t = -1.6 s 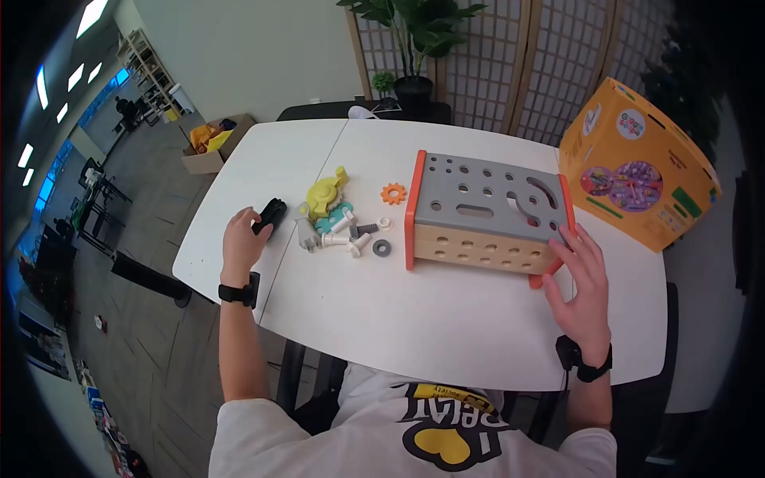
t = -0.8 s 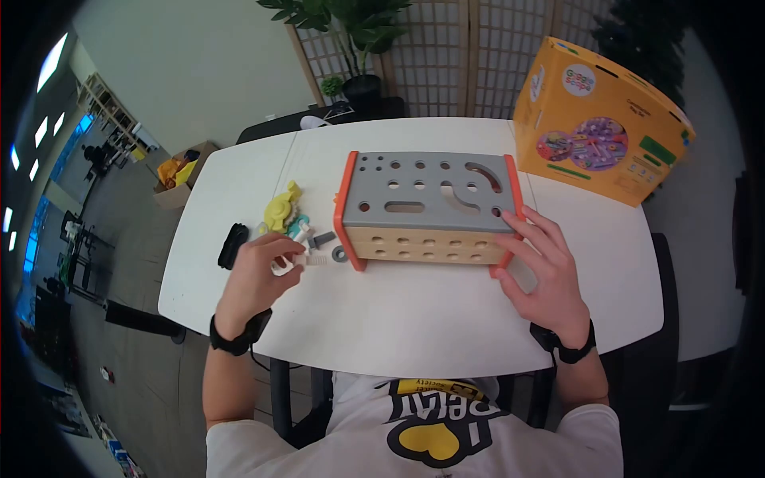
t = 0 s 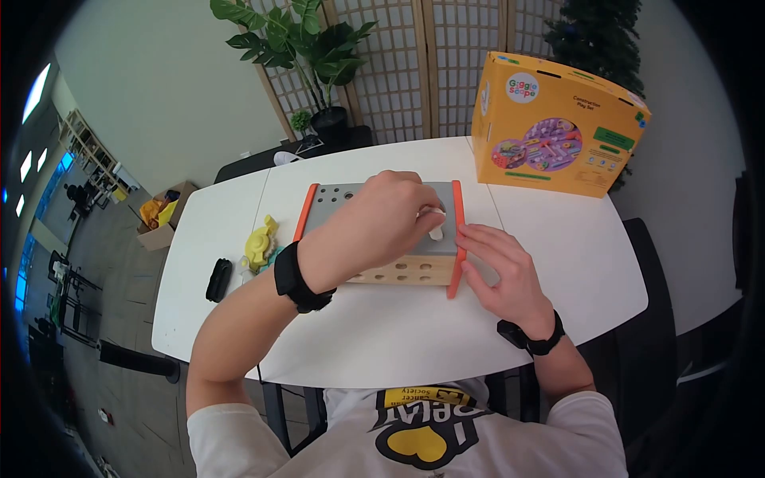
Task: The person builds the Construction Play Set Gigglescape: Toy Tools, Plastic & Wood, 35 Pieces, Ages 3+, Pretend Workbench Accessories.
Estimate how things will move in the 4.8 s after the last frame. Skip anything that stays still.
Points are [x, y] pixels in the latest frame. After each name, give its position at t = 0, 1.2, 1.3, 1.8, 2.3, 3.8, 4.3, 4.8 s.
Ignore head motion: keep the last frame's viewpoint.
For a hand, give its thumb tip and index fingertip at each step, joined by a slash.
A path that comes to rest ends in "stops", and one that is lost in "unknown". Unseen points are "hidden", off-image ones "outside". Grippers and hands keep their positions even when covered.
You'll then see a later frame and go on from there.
left hand: [438, 219]/[437, 209] [435, 223]/[444, 219] [437, 222]/[448, 222] [440, 227]/[444, 221] [437, 223]/[440, 219] [437, 224]/[439, 215] [437, 233]/[438, 216] [436, 235]/[446, 220]
right hand: [469, 265]/[462, 242] [468, 260]/[464, 241] [468, 259]/[463, 240] [466, 257]/[462, 230] [463, 251]/[458, 218] stops

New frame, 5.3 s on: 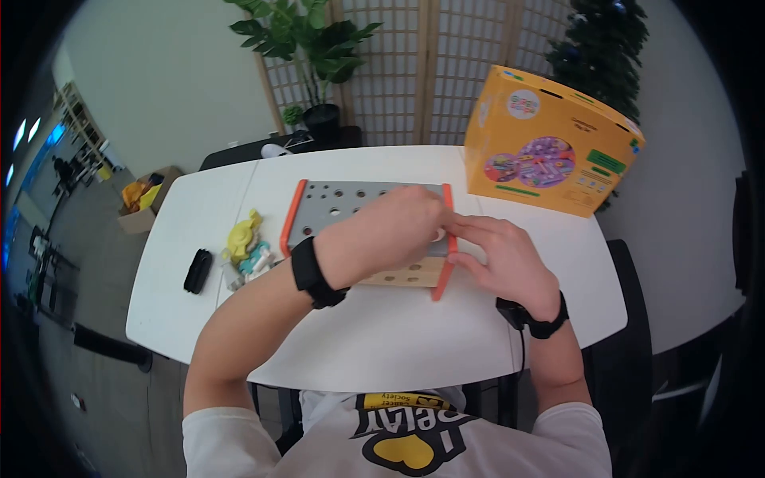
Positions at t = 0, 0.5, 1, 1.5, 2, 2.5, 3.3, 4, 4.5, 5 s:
wooden toy toolbox workbench with orange ends: [368, 232] [368, 232] [368, 232] [368, 232] [368, 232] [368, 232] [368, 232] [368, 232] [373, 234] [384, 241]
white toy bolt: [439, 234] [436, 235] [433, 235] [437, 235] hidden hidden hidden hidden [429, 238] [425, 266]
left hand: [435, 240]/[442, 230] [435, 238]/[435, 227] [432, 242]/[435, 233] [428, 235]/[434, 232] [428, 233]/[422, 230] [436, 225]/[430, 219] [426, 241]/[421, 234] [433, 242]/[424, 236] [372, 247]/[375, 229] [273, 263]/[267, 255]

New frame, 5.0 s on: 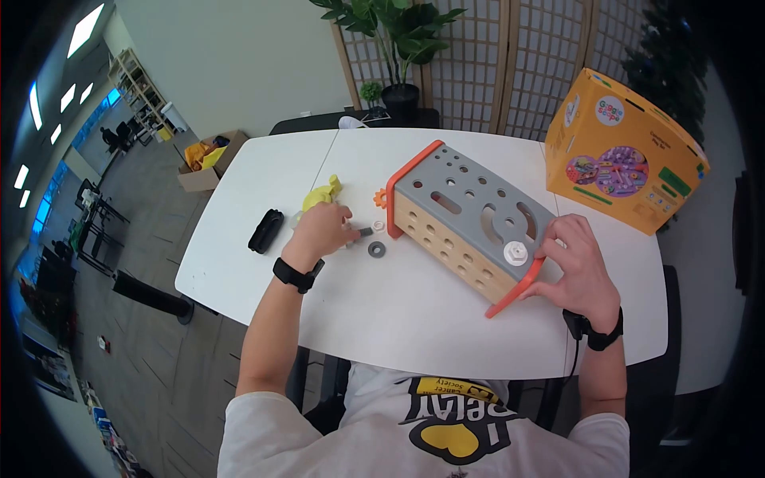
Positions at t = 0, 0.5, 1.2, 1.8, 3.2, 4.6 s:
wooden toy toolbox workbench with orange ends: [471, 225] [468, 222] [469, 224] [473, 219] [508, 220] [490, 236]
white toy bolt: [515, 253] [515, 252] [514, 251] [515, 246] [568, 228] [504, 205]
gray toy bolt: [365, 232] [354, 222] [443, 266] [457, 263] [532, 258] [490, 210]
left hand: [353, 232]/[347, 223] [351, 234]/[345, 221] [436, 282]/[435, 259] [460, 280]/[449, 259] [435, 262]/[464, 256] [411, 234]/[423, 233]
right hand: [524, 299]/[543, 258] [515, 301]/[539, 259] [518, 297]/[530, 246] [517, 296]/[530, 245] [550, 306]/[552, 271] [539, 160]/[539, 160]

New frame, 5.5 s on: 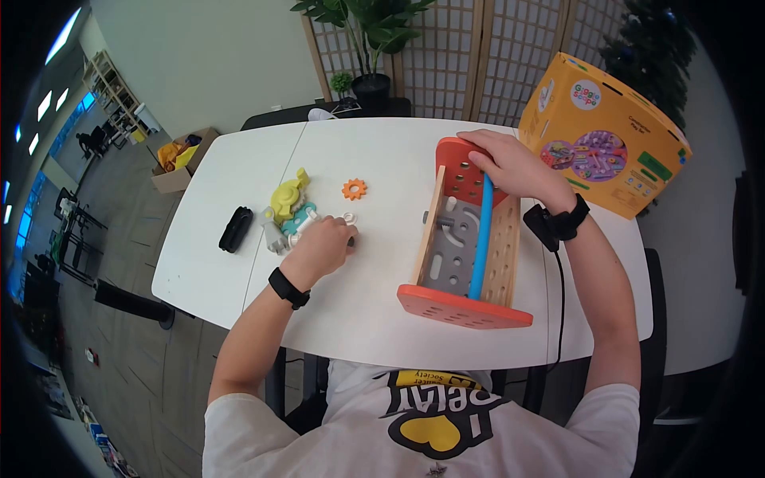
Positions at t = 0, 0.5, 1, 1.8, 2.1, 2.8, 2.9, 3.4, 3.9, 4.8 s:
gray toy nut: [351, 241] [430, 201] [497, 208] [456, 225] stops
left hand: [349, 252]/[350, 238] [428, 211]/[429, 194] [421, 199]/[413, 201] [434, 221]/[420, 219] [433, 221]/[420, 220] [436, 219]/[422, 219] stops
right hand: [474, 153]/[463, 138] [448, 227]/[438, 197] [502, 221]/[506, 206] [455, 224]/[461, 227] [453, 219]/[460, 226] [454, 220]/[458, 228] [456, 219]/[459, 228] [457, 224]/[463, 215] [458, 218]/[459, 226] [451, 205]/[457, 216]

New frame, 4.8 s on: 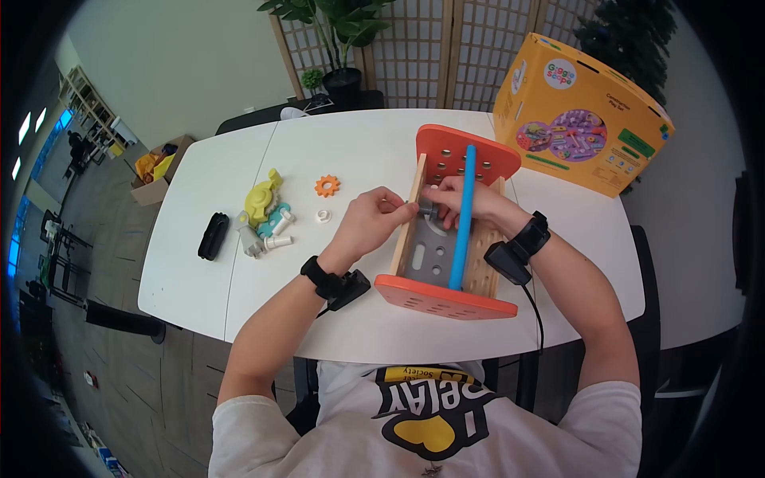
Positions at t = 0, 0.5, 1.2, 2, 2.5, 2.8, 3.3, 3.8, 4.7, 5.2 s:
right hand: [425, 195]/[433, 205] [426, 196]/[434, 216] [425, 190]/[431, 208] [425, 205]/[431, 206] [423, 196]/[429, 209] [424, 198]/[432, 223] [429, 208]/[433, 217] [430, 206]/[432, 212] [430, 207]/[432, 222] [428, 206]/[430, 220]

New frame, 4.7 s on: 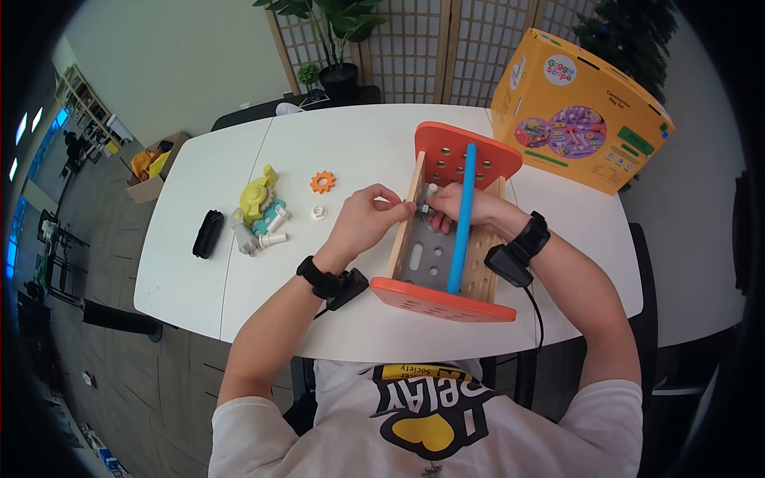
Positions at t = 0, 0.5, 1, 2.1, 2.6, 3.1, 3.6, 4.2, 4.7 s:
wooden toy toolbox workbench with orange ends: [448, 232] [448, 232] [448, 232] [448, 232] [448, 232] [448, 232] [448, 232] [445, 232] [432, 228]
left hand: [407, 208]/[398, 209] [411, 208]/[395, 210] [406, 209]/[397, 210] [409, 209]/[397, 210] [407, 209]/[397, 210] [410, 208]/[396, 210] [410, 209]/[396, 211] [399, 250]/[398, 226] [353, 280]/[352, 257]
right hand: [427, 204]/[429, 219] [425, 203]/[427, 216] [423, 208]/[427, 220] [421, 208]/[426, 218] [421, 210]/[426, 218] [419, 209]/[424, 217] [418, 209]/[424, 221] [480, 190]/[472, 179] [517, 158]/[511, 152]

